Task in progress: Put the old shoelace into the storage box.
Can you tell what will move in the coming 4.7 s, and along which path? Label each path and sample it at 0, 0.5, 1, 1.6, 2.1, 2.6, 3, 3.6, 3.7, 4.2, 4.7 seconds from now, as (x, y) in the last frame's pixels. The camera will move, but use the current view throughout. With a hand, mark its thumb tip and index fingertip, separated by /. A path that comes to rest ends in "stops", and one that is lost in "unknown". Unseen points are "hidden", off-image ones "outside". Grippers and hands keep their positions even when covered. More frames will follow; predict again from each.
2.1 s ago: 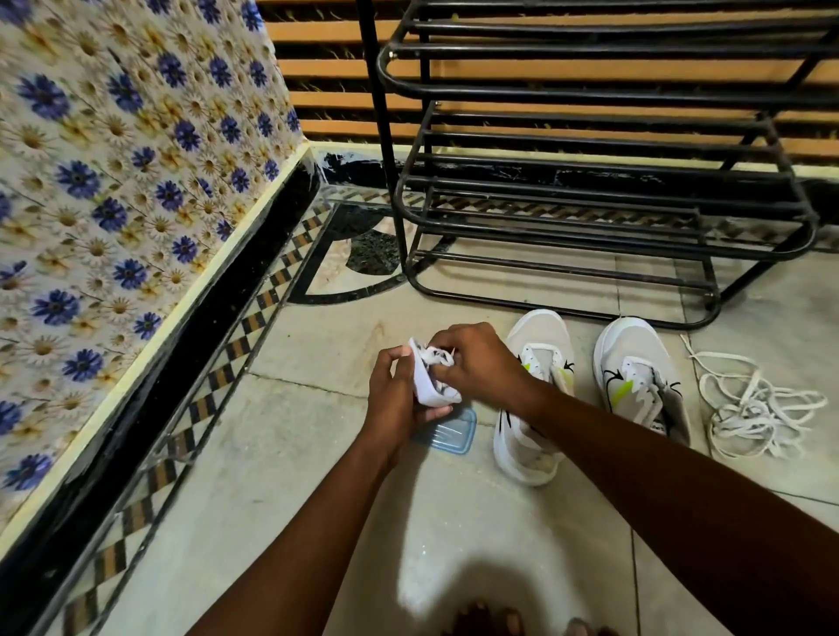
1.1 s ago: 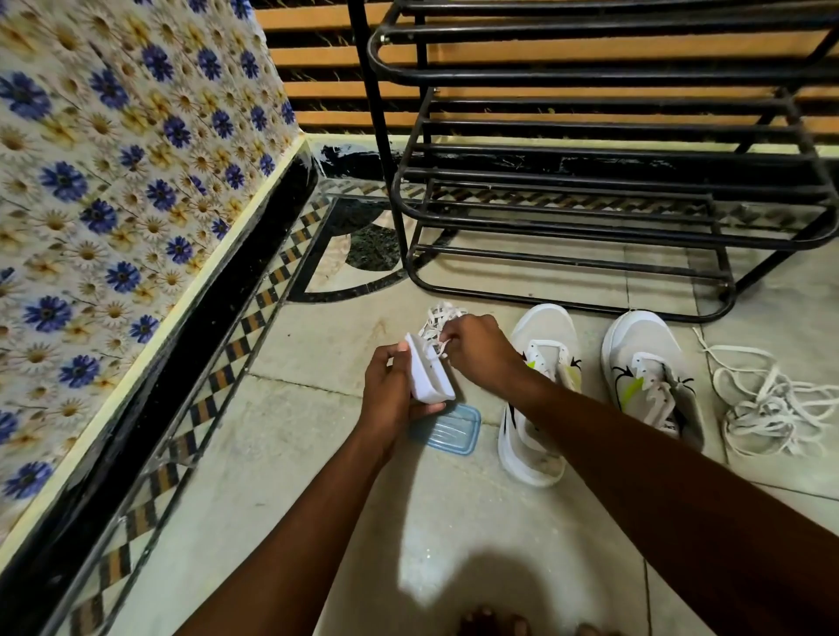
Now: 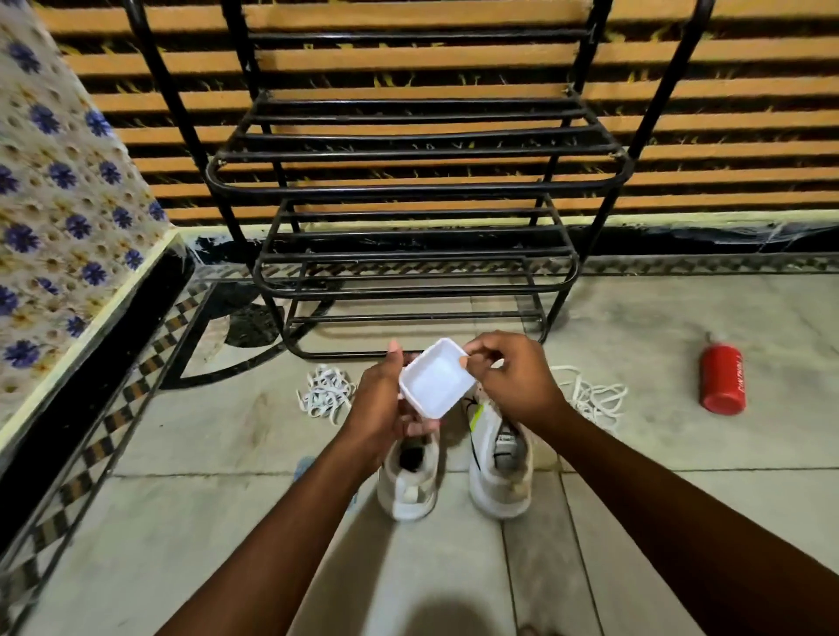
small white plastic box: (437, 378) (559, 418) (642, 465) (653, 487) (633, 479) stops
off-white shoelace: (594, 400) (594, 400) (594, 400) (594, 400) (587, 415) (627, 433) (609, 463) (598, 454) (599, 453) (590, 447) (580, 441)
left hand: (398, 344)/(429, 367) (537, 442)/(514, 388) (595, 491)/(585, 449) (596, 484)/(586, 449) (590, 442)/(581, 418) (616, 441)/(618, 433) (594, 488)/(595, 448) (567, 482)/(572, 466) (579, 482)/(584, 468) (593, 498)/(585, 469) (557, 502)/(574, 476)
right hand: (471, 360)/(465, 358) (570, 412)/(555, 389) (631, 465)/(635, 456) (624, 462)/(640, 464) (592, 440)/(595, 431) (633, 440)/(635, 435) (611, 495)/(621, 507) (639, 486)/(621, 470) (626, 479)/(618, 462) (587, 416)/(608, 431) (590, 443)/(591, 428)

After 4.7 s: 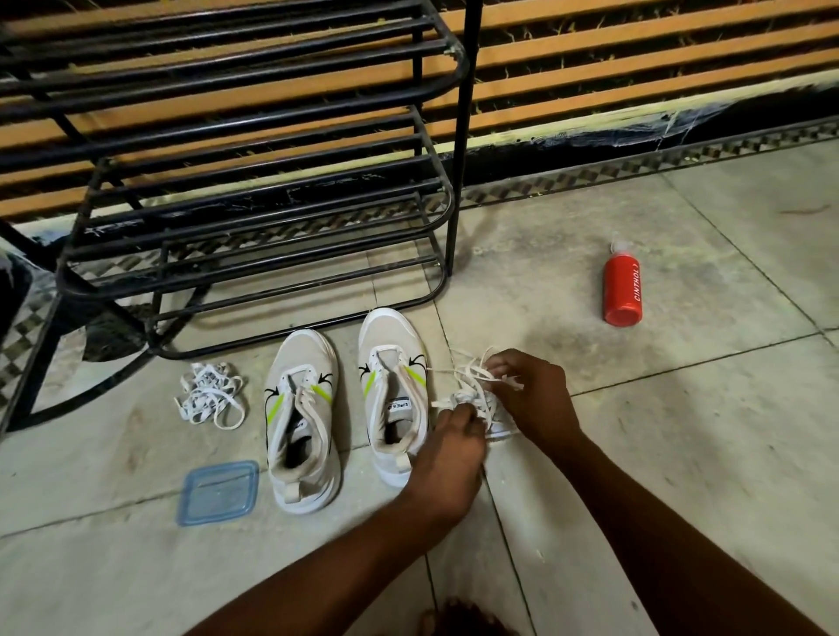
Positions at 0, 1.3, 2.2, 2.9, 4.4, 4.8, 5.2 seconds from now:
off-white shoelace: (477, 389) (490, 406) (492, 410) (500, 422) (498, 409) (494, 415) (506, 409)
left hand: (461, 456)/(478, 425) (470, 430)/(482, 417) (455, 435)/(467, 416) (493, 439)/(495, 411) (466, 430)/(475, 421) (492, 435)/(488, 428) (480, 423)/(484, 426)
right hand: (490, 388)/(487, 373) (526, 422)/(499, 406) (518, 418)/(499, 392) (502, 410)/(506, 407) (513, 430)/(501, 429) (503, 429)/(501, 427) (533, 389)/(546, 389)

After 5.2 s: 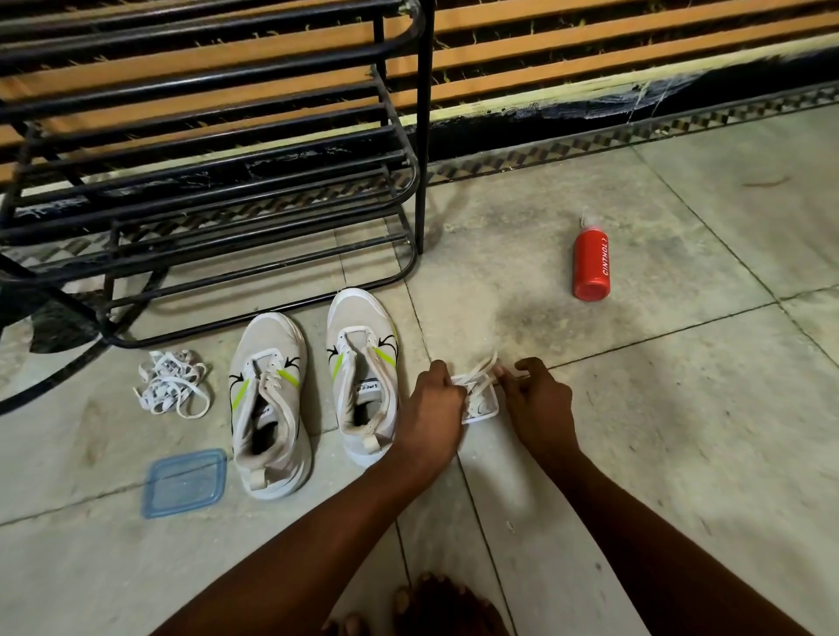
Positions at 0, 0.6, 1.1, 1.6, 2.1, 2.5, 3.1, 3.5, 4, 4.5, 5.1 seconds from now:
blue plastic lid: (185, 483) (185, 483) (185, 483) (185, 483) (185, 483) (185, 483) (185, 483) (185, 483) (185, 483) (185, 483) (213, 446)
off-white shoelace: (476, 387) (466, 392) (468, 397) (470, 400) (469, 391) (470, 390) (469, 386) (472, 387) (435, 403) stops
left hand: (451, 401)/(455, 404) (444, 424)/(458, 399) (442, 441)/(450, 425) (435, 411)/(449, 394) (450, 419)/(454, 409) (445, 398)/(457, 390) (440, 424)/(453, 410) (442, 393)/(446, 388) (390, 367)/(397, 356) (215, 435)/(192, 420) (219, 461)/(142, 456)
right hand: (503, 365)/(516, 365) (489, 393)/(475, 386) (482, 401)/(473, 396) (499, 409)/(485, 403) (499, 401)/(482, 400) (495, 394)/(490, 401) (504, 403)/(490, 405) (495, 388)/(481, 381) (436, 354)/(434, 351) (348, 367)/(342, 358) (346, 383)/(337, 374)

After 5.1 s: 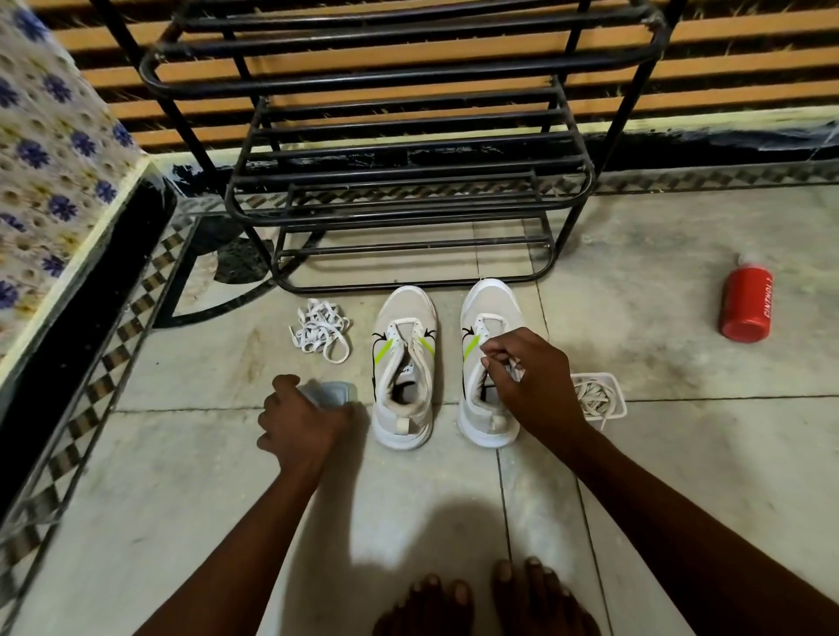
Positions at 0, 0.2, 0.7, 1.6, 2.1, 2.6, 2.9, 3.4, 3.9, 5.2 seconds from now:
blue plastic lid: (328, 395) (347, 340) (511, 333) (644, 395) (632, 397) (603, 399) (600, 402) (590, 400) (583, 399) (597, 399)
left hand: (357, 404)/(299, 383) (379, 339)/(324, 330) (531, 331)/(486, 297) (607, 422)/(603, 401) (569, 415)/(584, 405) (572, 403)/(584, 403) (568, 409)/(584, 403) (566, 400)/(578, 400) (557, 396)/(577, 394) (587, 412)/(579, 378)
right hand: (491, 362)/(486, 351) (480, 367)/(478, 340) (515, 372)/(534, 289) (634, 410)/(672, 367) (627, 417)/(656, 364) (610, 429)/(623, 367) (612, 433)/(617, 368) (610, 431)/(601, 367) (596, 432)/(597, 367) (618, 423)/(598, 369)

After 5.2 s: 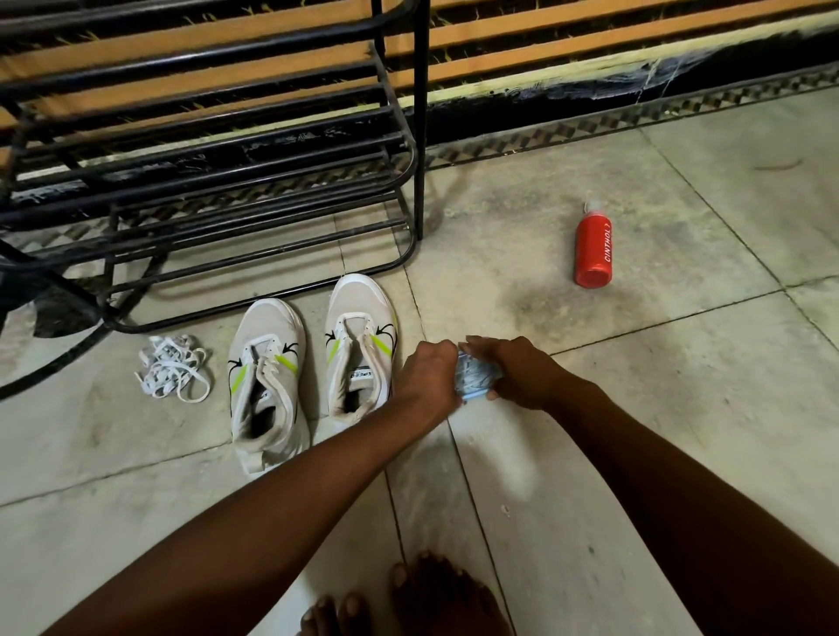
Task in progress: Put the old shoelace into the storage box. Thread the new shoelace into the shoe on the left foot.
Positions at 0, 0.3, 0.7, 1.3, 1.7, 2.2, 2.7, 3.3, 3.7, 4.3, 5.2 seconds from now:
small white plastic box: (473, 376) (472, 373) (440, 312) (335, 158) (333, 114) stops
blue plastic lid: (476, 372) (474, 370) (443, 309) (339, 152) (334, 108) stops
off-white shoelace: (473, 374) (472, 371) (443, 312) (338, 155) (335, 113) stops
white shoelace: hidden hidden hidden hidden hidden hidden hidden hidden hidden (86, 371) (120, 397)
left hand: (459, 392)/(449, 359) (467, 387)/(452, 367) (411, 314)/(403, 290) (344, 208)/(321, 157) (344, 166)/(339, 125) (311, 153)/(303, 121) (217, 340)/(217, 330) (144, 396)/(141, 375) (131, 395)/(127, 389) (2, 344)/outside (118, 405)/(116, 381)
right hand: (493, 393)/(470, 343) (492, 401)/(476, 350) (473, 308)/(468, 300) (375, 164)/(372, 154) (352, 127)/(361, 108) (363, 139)/(368, 109) (278, 283)/(262, 274) (247, 368)/(235, 356) (240, 371)/(230, 357) (129, 382)/(116, 364) (105, 337)/(89, 350)

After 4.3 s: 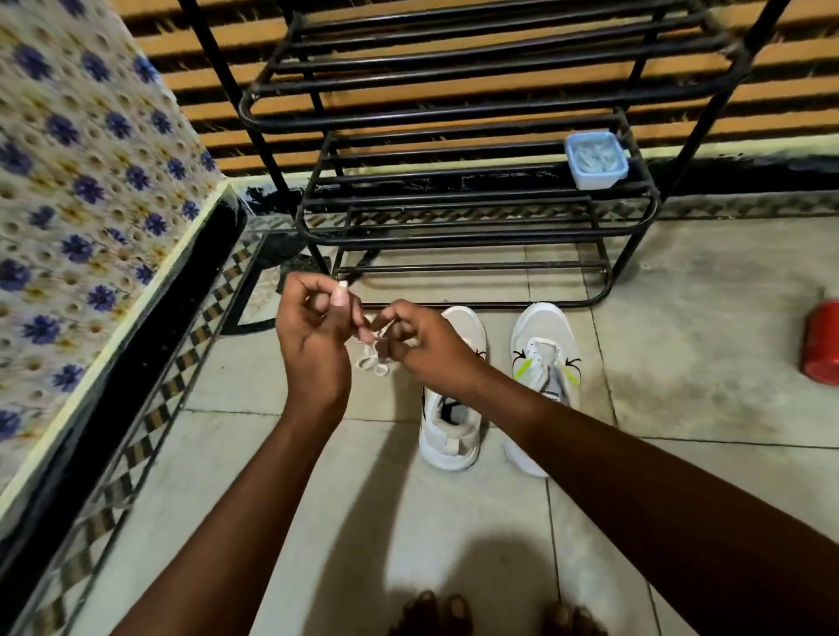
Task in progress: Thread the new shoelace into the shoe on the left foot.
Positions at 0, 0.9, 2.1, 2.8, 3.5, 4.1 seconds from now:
bundled white shoelace: (375, 351) (375, 351) (375, 351) (375, 351) (375, 351) (376, 331)
white shoelace: (371, 328) (388, 355) (363, 392) (370, 407) (384, 407) (369, 426)
left hand: (343, 292)/(343, 294) (381, 361)/(382, 342) (348, 388)/(354, 398) (366, 393)/(366, 395) (383, 370)/(390, 373) (367, 350)/(369, 343)
right hand: (384, 345)/(379, 329) (397, 306)/(384, 312) (457, 314)/(428, 322) (466, 298)/(452, 307) (478, 312)/(466, 325) (472, 328)/(466, 334)

